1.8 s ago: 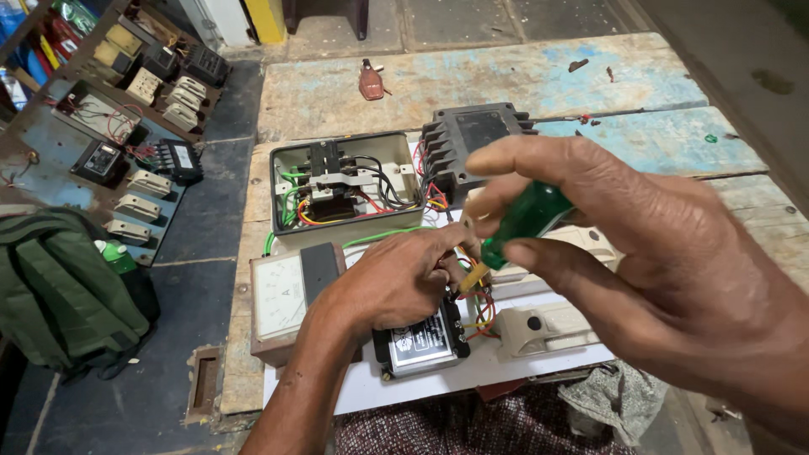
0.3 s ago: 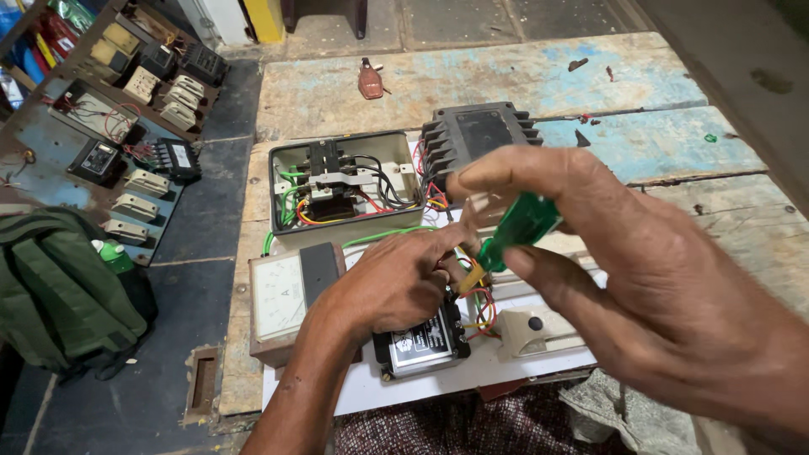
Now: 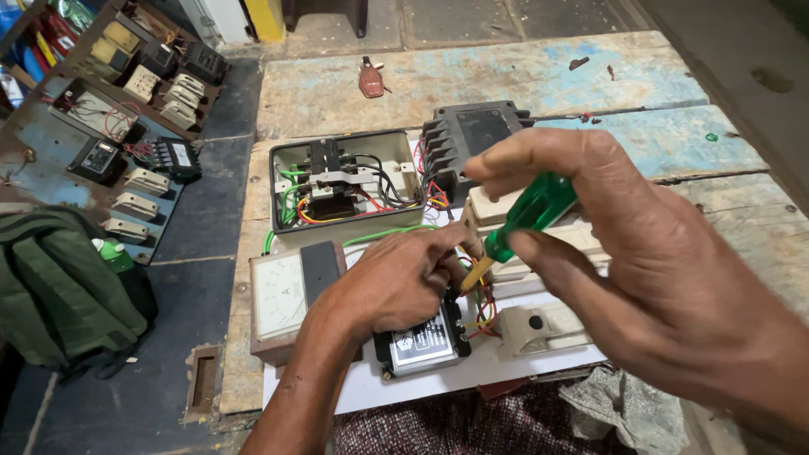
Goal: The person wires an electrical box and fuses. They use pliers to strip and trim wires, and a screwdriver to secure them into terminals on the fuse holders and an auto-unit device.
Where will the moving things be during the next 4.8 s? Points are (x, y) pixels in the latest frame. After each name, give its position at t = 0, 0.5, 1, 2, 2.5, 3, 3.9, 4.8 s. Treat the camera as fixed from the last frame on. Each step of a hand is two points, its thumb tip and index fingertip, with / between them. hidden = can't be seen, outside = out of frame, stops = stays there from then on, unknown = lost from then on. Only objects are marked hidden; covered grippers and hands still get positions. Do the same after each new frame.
green-handled screwdriver with yellow shaft: (504, 241) (508, 237) (499, 238) (465, 241) (457, 234) (461, 232) (502, 226) (620, 366)
left hand: (433, 290)/(474, 261) (433, 290)/(474, 265) (432, 282)/(474, 250) (437, 266)/(445, 257) (433, 272)/(448, 257) (433, 276)/(456, 233) (453, 281)/(457, 241) (468, 288)/(470, 261)
right hand: (505, 236)/(504, 153) (516, 240)/(501, 152) (492, 241)/(492, 157) (490, 113)/(485, 200) (481, 105)/(487, 181) (502, 102)/(523, 176) (592, 61)/(556, 141) (547, 354)/(535, 313)

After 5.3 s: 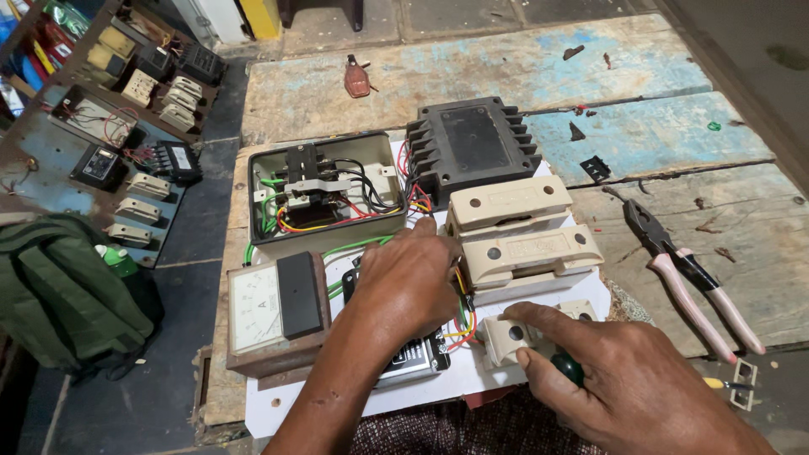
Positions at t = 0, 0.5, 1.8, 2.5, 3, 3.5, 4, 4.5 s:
green-handled screwdriver with yellow shaft: (604, 373) (604, 376) (586, 370) (580, 328) (639, 316) (634, 326) (624, 322) (628, 267)
red wire: hidden hidden (438, 253) (456, 264) (458, 274) (438, 292) (458, 298) (427, 275)
left hand: (434, 303)/(450, 266) (442, 288)/(439, 222) (432, 271)/(435, 245) (448, 283)/(445, 276) (449, 285)/(450, 277) (418, 263)/(412, 244) (438, 299)/(449, 289) (402, 267)/(402, 265)
right hand: (532, 363)/(523, 320) (533, 365)/(522, 317) (528, 364)/(534, 320) (535, 317)/(529, 281) (478, 290)/(471, 244) (480, 317)/(484, 299) (475, 310)/(486, 311) (780, 173)/(764, 225)

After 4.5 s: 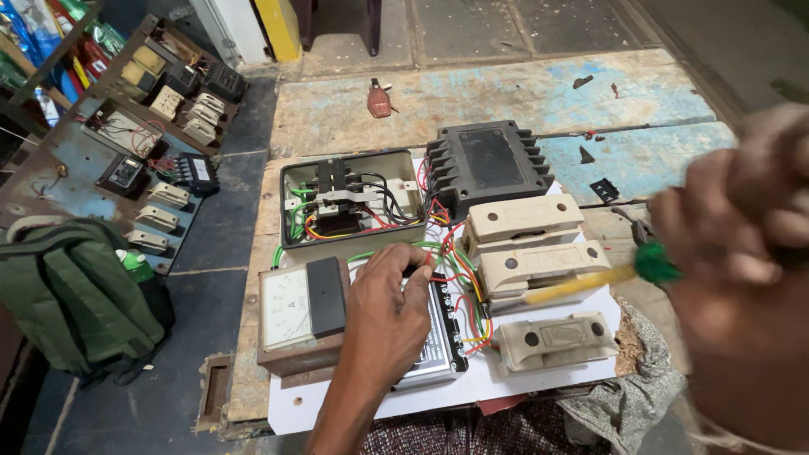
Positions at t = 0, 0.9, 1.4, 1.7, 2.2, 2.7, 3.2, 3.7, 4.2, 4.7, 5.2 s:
green-handled screwdriver with yellow shaft: (645, 265) (528, 231) (500, 229) (485, 222) (505, 229) (577, 224) (559, 293) (528, 299) stops
red wire: (447, 277) (451, 273) (449, 271) (448, 274) (449, 273) (455, 274) (483, 281) (476, 276) stops
left hand: (424, 268)/(424, 266) (425, 266)/(425, 264) (422, 270)/(426, 266) (423, 268)/(427, 265) (432, 263)/(428, 265) (437, 273)/(434, 268) (477, 290)/(476, 276) (471, 279)/(472, 282) (462, 277)/(461, 279) (449, 280)/(448, 282) (450, 287)/(448, 284)
right hand: (784, 181)/(770, 227) (603, 102)/(571, 163) (514, 99)/(501, 170) (526, 102)/(493, 184) (539, 100)/(491, 195) (721, 56)/(595, 180) (510, 297)/(502, 266) (488, 294)/(478, 256) (484, 299)/(480, 280) (486, 295)/(485, 284) (491, 294)/(488, 276)

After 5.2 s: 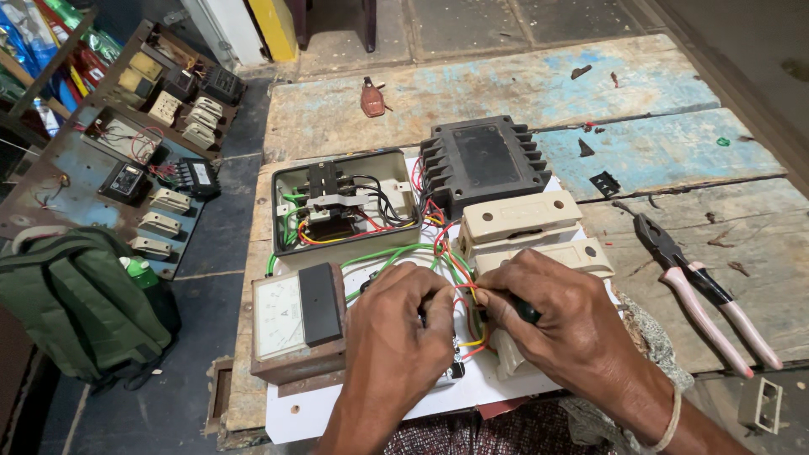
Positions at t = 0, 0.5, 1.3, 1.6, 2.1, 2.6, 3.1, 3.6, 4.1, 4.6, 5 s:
green-handled screwdriver with yellow shaft: (528, 311) (614, 302) (605, 300) (601, 301) (603, 300) (601, 301) (602, 303) (601, 306) (600, 306) (598, 311) (596, 314)
red wire: (466, 287) (465, 302) (463, 299) (462, 300) (462, 300) (463, 299) (463, 299) (464, 300) (462, 300) (459, 305) (463, 314)
left hand: (443, 297)/(441, 294) (414, 302)/(413, 263) (420, 300)/(420, 263) (418, 303)/(418, 265) (420, 304)/(420, 265) (420, 304)/(420, 264) (421, 304)/(419, 265) (421, 303)/(421, 264) (421, 304)/(422, 265) (430, 310)/(459, 291) (457, 304)/(464, 307)
right hand: (486, 303)/(483, 285) (485, 320)/(487, 303) (485, 319)/(494, 317) (480, 318)/(485, 312) (481, 317)/(485, 308) (484, 319)/(489, 313) (494, 326)/(488, 314) (491, 322)/(490, 316) (492, 320)/(488, 314) (488, 325)/(493, 323) (485, 326)/(484, 318)

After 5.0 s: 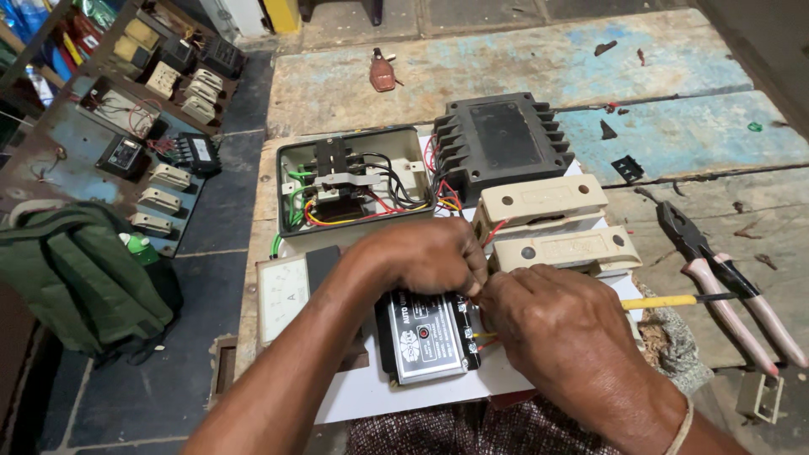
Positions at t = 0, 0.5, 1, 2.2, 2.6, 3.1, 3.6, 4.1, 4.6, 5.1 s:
green-handled screwdriver with yellow shaft: (622, 305) (663, 321) (574, 203) (488, 201) (500, 202) (488, 215) (493, 211) (487, 224) (466, 230) (477, 227)
left hand: (470, 290)/(477, 293) (475, 294)/(482, 295) (469, 288)/(481, 288) (471, 287)/(477, 288) (471, 284)/(481, 285) (469, 281)/(482, 286) (464, 279)/(480, 288) (464, 269)/(482, 282) (472, 270)/(483, 280) (475, 278)/(480, 282)
right hand: (502, 314)/(501, 305) (504, 302)/(510, 285) (723, 35)/(648, 114) (507, 122)/(497, 106) (495, 183)/(471, 107) (489, 223)/(444, 128) (482, 234)/(448, 133) (489, 231)/(447, 128) (458, 252)/(406, 144) (463, 240)/(430, 141)

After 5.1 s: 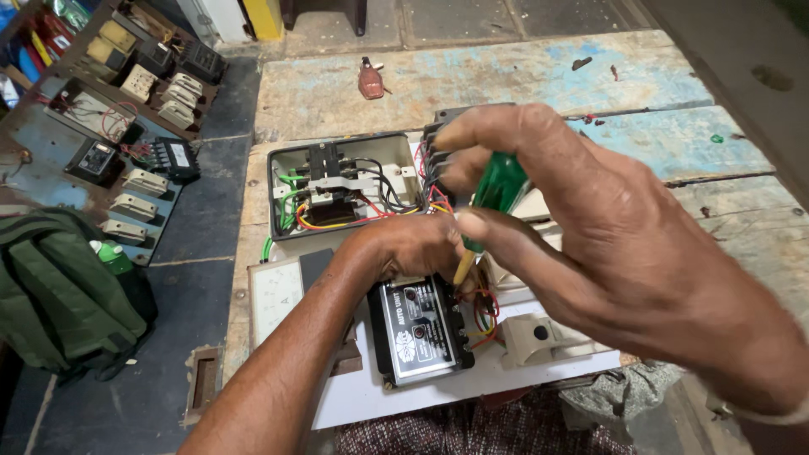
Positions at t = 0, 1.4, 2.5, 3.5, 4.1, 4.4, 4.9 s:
green-handled screwdriver with yellow shaft: (483, 222) (484, 236) (492, 221) (478, 229) (483, 217) (462, 248) (470, 238)
left hand: (465, 281)/(468, 285) (469, 289)/(474, 270) (470, 282)/(484, 237) (462, 274)/(469, 274) stops
right hand: (469, 236)/(441, 142) (476, 262)/(443, 166) (466, 227)/(439, 160) (476, 138)/(470, 207) (454, 143)/(476, 208) (481, 116)/(478, 197) (483, 105)/(492, 187)

